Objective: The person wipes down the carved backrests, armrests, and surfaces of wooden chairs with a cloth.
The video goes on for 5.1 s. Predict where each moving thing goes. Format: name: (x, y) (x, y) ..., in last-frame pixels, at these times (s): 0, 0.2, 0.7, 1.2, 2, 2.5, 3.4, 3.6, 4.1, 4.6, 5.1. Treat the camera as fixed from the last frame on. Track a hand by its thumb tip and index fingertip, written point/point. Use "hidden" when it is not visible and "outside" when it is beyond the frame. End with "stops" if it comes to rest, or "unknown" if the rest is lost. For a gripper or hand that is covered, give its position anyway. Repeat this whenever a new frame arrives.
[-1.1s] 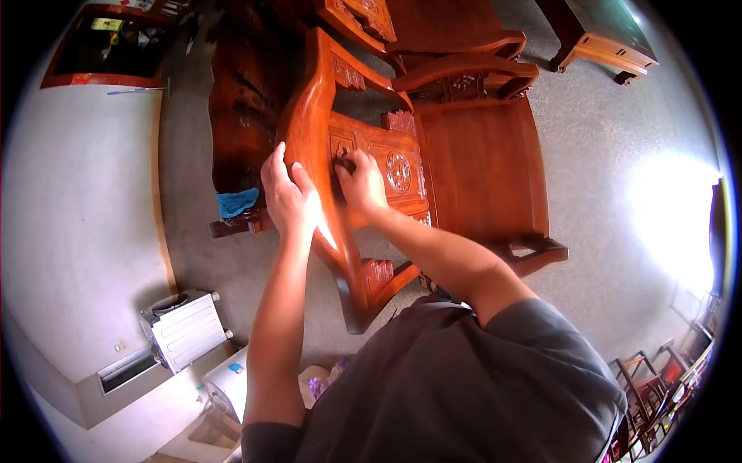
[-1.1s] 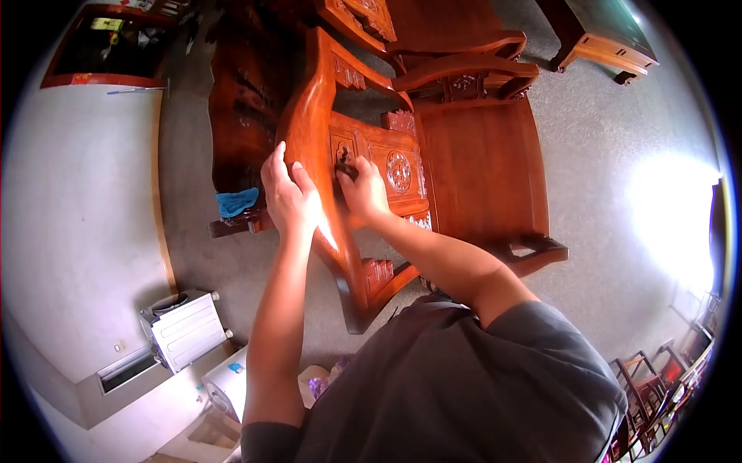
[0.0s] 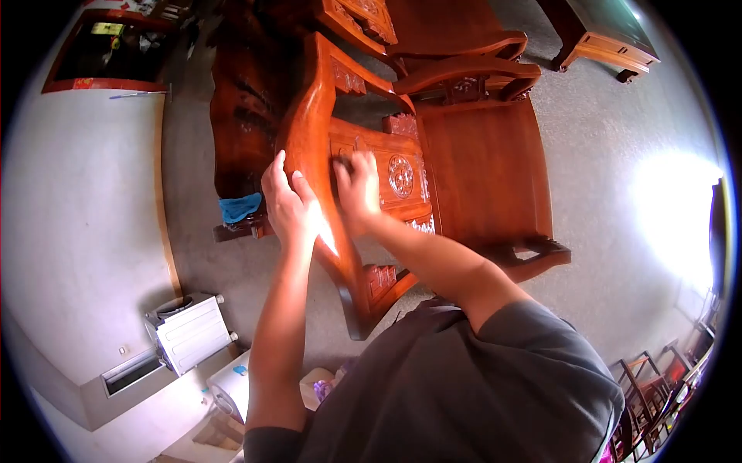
small dark brown cloth: (343, 166) (345, 140) (351, 148) (354, 156) (369, 175) (370, 180) (383, 202) (375, 150) (378, 177) (384, 202) (377, 176)
right hand: (339, 165)/(345, 163) (338, 139)/(346, 137) (348, 149)/(357, 148) (351, 155)/(359, 153) (365, 173)/(372, 172) (367, 177)/(374, 174) (378, 201)/(386, 197) (371, 151)/(381, 152) (373, 174)/(382, 174) (378, 198)/(386, 195) (374, 175)/(383, 174)

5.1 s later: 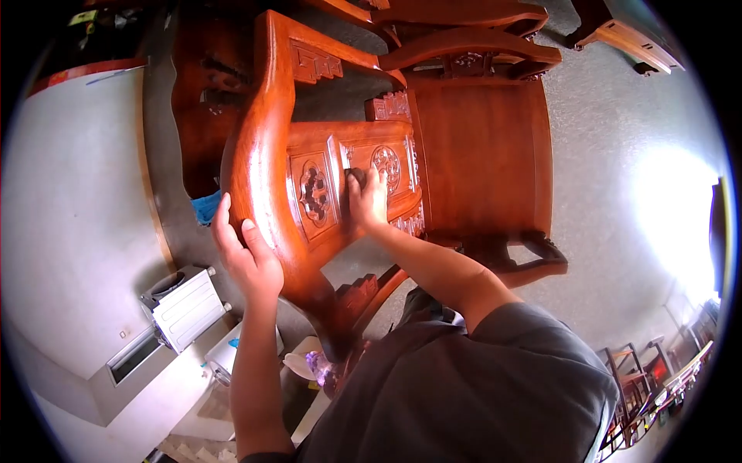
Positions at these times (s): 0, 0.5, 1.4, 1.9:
small dark brown cloth: (356, 178) (363, 158) (391, 208) (430, 251)
right hand: (352, 178)/(362, 174) (362, 154)/(376, 151) (389, 208)/(398, 203) (435, 260)/(439, 247)

